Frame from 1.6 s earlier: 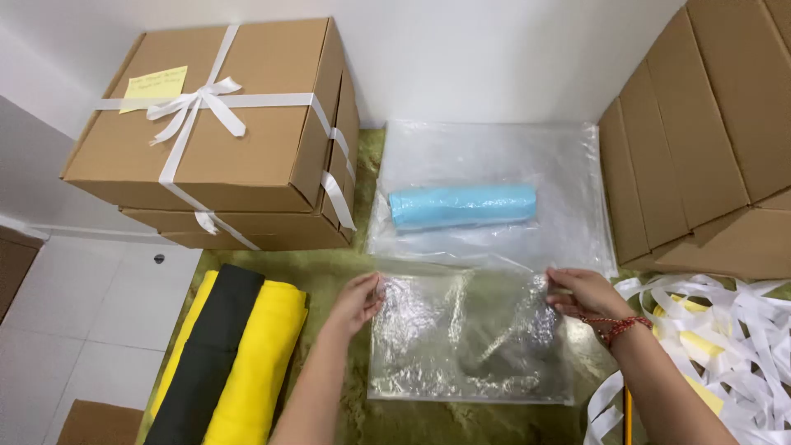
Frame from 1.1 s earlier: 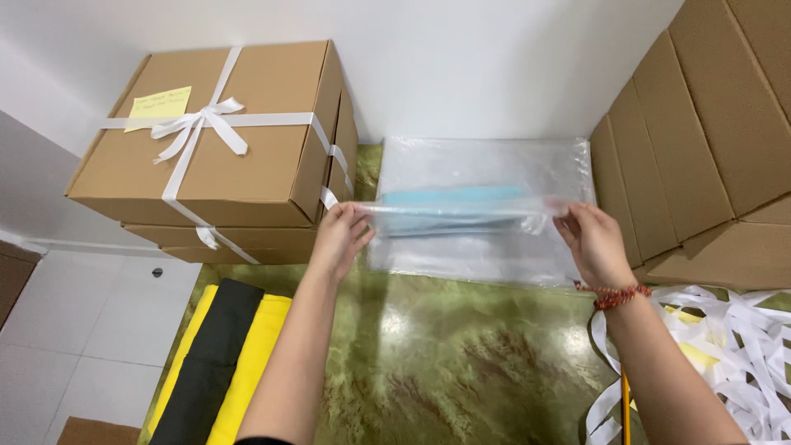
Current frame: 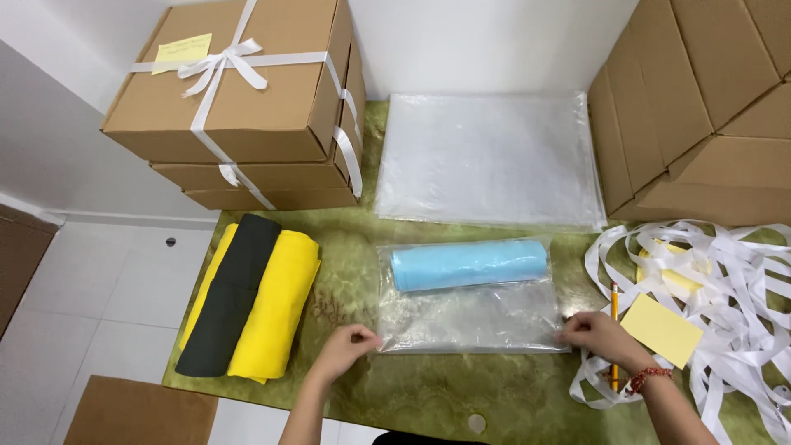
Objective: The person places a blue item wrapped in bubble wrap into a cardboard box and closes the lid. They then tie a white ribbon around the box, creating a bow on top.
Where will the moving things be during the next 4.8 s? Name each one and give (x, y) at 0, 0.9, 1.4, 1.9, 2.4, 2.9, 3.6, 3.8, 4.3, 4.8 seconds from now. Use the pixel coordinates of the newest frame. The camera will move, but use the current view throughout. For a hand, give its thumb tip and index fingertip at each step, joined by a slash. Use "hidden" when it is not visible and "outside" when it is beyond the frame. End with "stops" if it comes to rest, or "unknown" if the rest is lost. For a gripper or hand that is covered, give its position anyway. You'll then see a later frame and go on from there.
blue roll in clear plastic bag: (470, 279) (471, 278) (471, 299) (470, 301) (472, 301) (472, 307) (472, 319) stops
left hand: (382, 342)/(378, 346) (403, 247)/(399, 250) (396, 252)/(390, 264) (383, 270)/(388, 279) (379, 300)/(385, 310) (379, 327)/(380, 331) (469, 309)/(464, 285) (467, 305)/(464, 277) (470, 310)/(465, 278) (436, 358)/(412, 306)
right hand: (554, 338)/(571, 344) (527, 239)/(525, 240) (521, 246)/(527, 256) (540, 268)/(543, 271) (557, 294)/(551, 308) (568, 328)/(564, 327) (471, 307)/(472, 291) (468, 299)/(468, 283) (471, 302)/(466, 282) (503, 352)/(506, 306)

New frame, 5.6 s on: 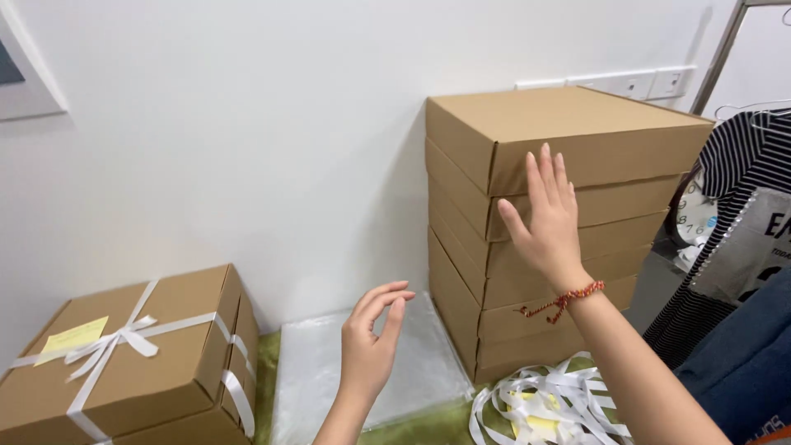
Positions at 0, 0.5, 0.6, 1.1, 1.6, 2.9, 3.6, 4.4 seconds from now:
plain cardboard box: (562, 133) (563, 127) (561, 125) (483, 121) (358, 236) (372, 401) (352, 360) (358, 375)
left hand: (400, 301)/(415, 300) (391, 307)/(411, 310) (391, 310)/(412, 312) (371, 302)/(351, 260) (251, 337)/(228, 312) outside outside outside
right hand: (503, 203)/(531, 156) (526, 189)/(536, 116) (527, 185)/(536, 119) (459, 229)/(463, 174) (355, 324)/(331, 316) (394, 398)/(364, 387) (359, 294)/(342, 260) outside

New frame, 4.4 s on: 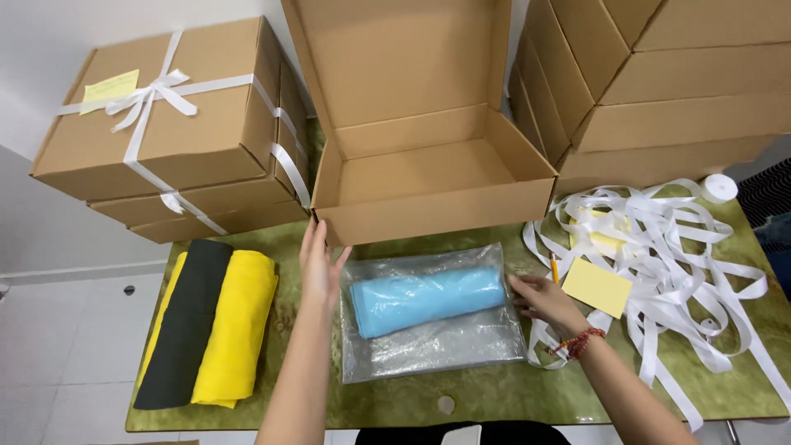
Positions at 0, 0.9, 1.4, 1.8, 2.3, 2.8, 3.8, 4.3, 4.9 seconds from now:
blue roll in clear plastic bag: (429, 305) (416, 305) (414, 306) (444, 333) (460, 289) (439, 175) (425, 199) (430, 204) (430, 204)
plain cardboard box: (426, 155) (427, 164) (427, 170) (427, 171) (425, 146) stops
left hand: (322, 216)/(316, 213) (341, 231)/(324, 227) (344, 236)/(326, 234) (345, 252)/(331, 245) (317, 270)/(334, 261) (355, 161)/(357, 175) (413, 196)/(407, 182) (399, 198)/(389, 184) (320, 218)/(318, 206)
right hand: (507, 276)/(523, 280) (468, 296)/(481, 281) (451, 279)/(472, 283) (488, 314)/(500, 299) (531, 267)/(521, 267) (506, 147)/(499, 152) (434, 203)/(430, 185) (496, 70)/(511, 44) (528, 95)/(543, 79)

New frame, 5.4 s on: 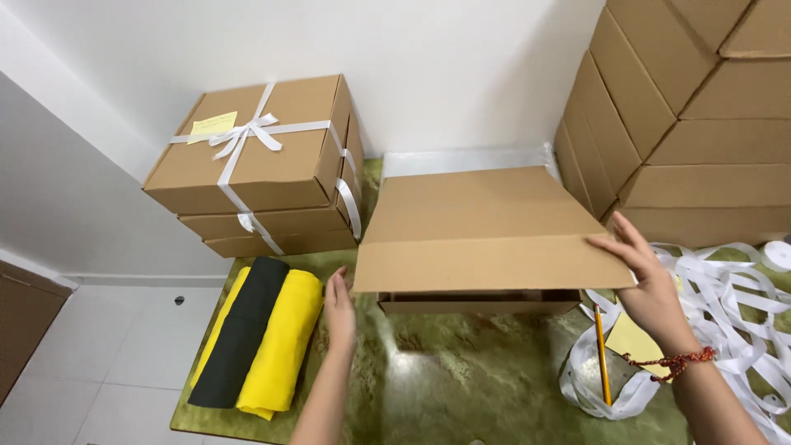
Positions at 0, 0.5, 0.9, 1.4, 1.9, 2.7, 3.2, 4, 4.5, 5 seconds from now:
plain cardboard box: (482, 235) (477, 247) (477, 223) (481, 159) (478, 143) (475, 182) (472, 225) (462, 289) stops
yellow pencil: (602, 355) (602, 355) (602, 355) (602, 355) (602, 355) (602, 355) (602, 355) (602, 355) (641, 336) (677, 325)
left hand: (337, 276)/(347, 267) (384, 295)/(377, 292) (367, 272)/(368, 256) (344, 159)/(347, 161) (343, 149)/(346, 154) (351, 187)/(364, 186) (382, 239)/(376, 251) (359, 329)/(367, 326) (358, 325)/(358, 322) (373, 319)/(354, 323)
right hand: (617, 280)/(591, 241) (581, 331)/(556, 295) (599, 286)/(582, 258) (622, 130)/(608, 118) (612, 117)/(599, 103) (594, 165)/(578, 172) (561, 248)/(563, 252) (606, 361)/(596, 354) (640, 350)/(642, 358) (616, 351)/(624, 347)

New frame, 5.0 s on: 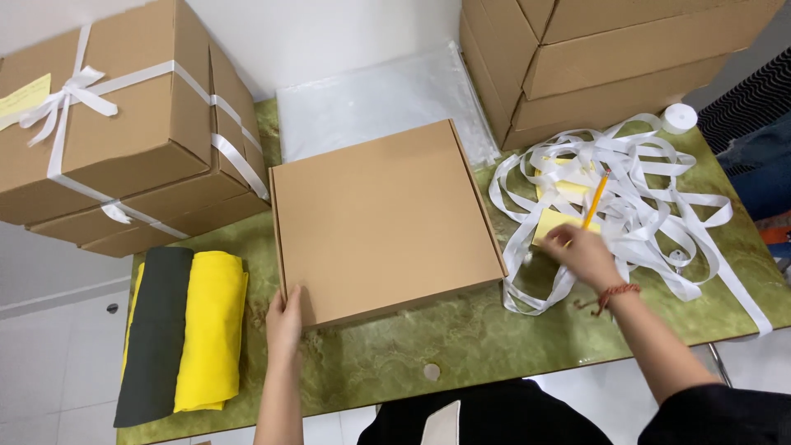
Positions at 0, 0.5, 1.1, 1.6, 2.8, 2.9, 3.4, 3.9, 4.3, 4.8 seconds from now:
yellow pencil: (592, 208) (591, 212) (591, 212) (591, 212) (591, 212) (591, 212) (597, 210) (633, 203) stops
long loose white ribbon: (618, 210) (612, 208) (538, 225) (499, 212) (463, 227) (458, 231) (452, 246) (484, 238) (412, 187) (376, 229)
left hand: (297, 281)/(282, 288) (383, 236)/(386, 230) (317, 187)/(346, 182) (314, 219)/(280, 246) (287, 195)/(240, 161) (353, 213)/(315, 172) (493, 234)/(493, 224) (492, 234)/(492, 237) (277, 127)/(294, 119) (269, 184)/(272, 173)
right hand: (542, 245)/(550, 239) (504, 253)/(512, 263) (513, 268)/(508, 255) (505, 204)/(498, 196) (576, 245)/(586, 222) (573, 242)/(576, 236) (612, 199)/(610, 199) (557, 239)/(562, 208) (549, 236)/(558, 212) (516, 234)/(516, 208)

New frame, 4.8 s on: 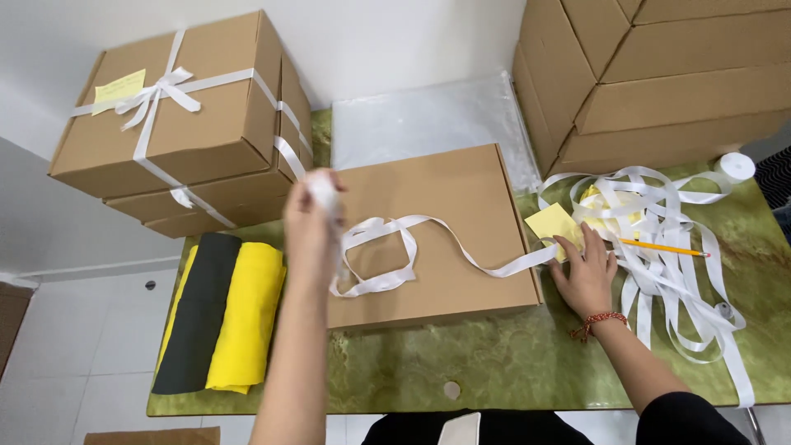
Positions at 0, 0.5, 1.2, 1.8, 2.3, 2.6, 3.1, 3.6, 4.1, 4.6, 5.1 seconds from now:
long loose white ribbon: (414, 241) (472, 257) (390, 200) (450, 256) (493, 246) (480, 220) (384, 197) (439, 222) (471, 236) (500, 225) (437, 129)
left hand: (331, 185)/(334, 176) (507, 278)/(515, 272) (164, 167)/(191, 182) (422, 190)/(404, 166) (507, 246)/(517, 237) (498, 184)/(495, 187) (180, 132)/(188, 127) unknown
right hand: (553, 264)/(557, 238) (559, 278)/(553, 262) (581, 263)/(589, 241) (544, 246)/(544, 241) (528, 241)/(524, 231) (535, 261)/(539, 238) (580, 251)/(592, 219) (620, 239)/(632, 221) (596, 239)/(598, 232) (618, 253)/(615, 235) (627, 220)/(627, 214)

